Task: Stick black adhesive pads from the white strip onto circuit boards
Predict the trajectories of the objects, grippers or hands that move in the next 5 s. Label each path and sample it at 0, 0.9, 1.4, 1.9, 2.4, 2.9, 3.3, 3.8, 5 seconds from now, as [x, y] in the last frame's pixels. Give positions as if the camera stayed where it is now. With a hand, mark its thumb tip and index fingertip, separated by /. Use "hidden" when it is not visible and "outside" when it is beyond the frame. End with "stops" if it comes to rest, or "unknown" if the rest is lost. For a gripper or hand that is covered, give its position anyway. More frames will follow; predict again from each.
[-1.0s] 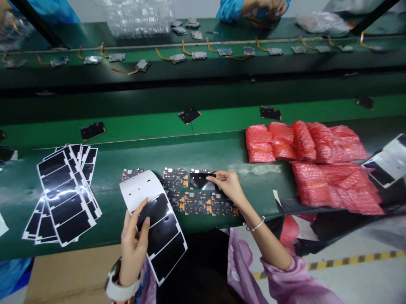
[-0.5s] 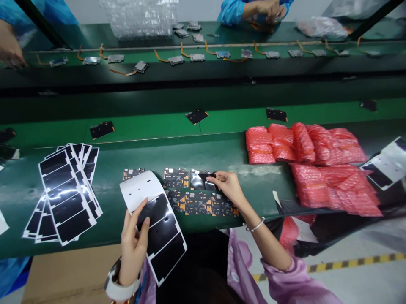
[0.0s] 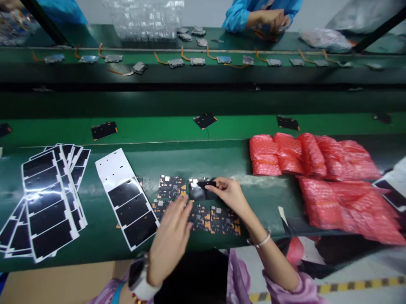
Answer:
black adhesive pad: [202, 190] [202, 196] [202, 189] [201, 189] [202, 190] [202, 202] [201, 189] [201, 188] [212, 201]
left hand: [185, 218]/[190, 199] [195, 217]/[199, 205] [190, 219]/[199, 203] [191, 220]/[199, 204] [191, 220]/[199, 204] [194, 220]/[198, 209] [195, 222]/[199, 203] [195, 223]/[199, 203] [198, 201]/[193, 172]
right hand: [206, 185]/[214, 190] [213, 196]/[209, 197] [208, 184]/[212, 188] [207, 182]/[211, 187] [208, 184]/[212, 188] [218, 205]/[209, 204] [208, 183]/[210, 186] [208, 185]/[213, 189] [231, 205]/[225, 204]

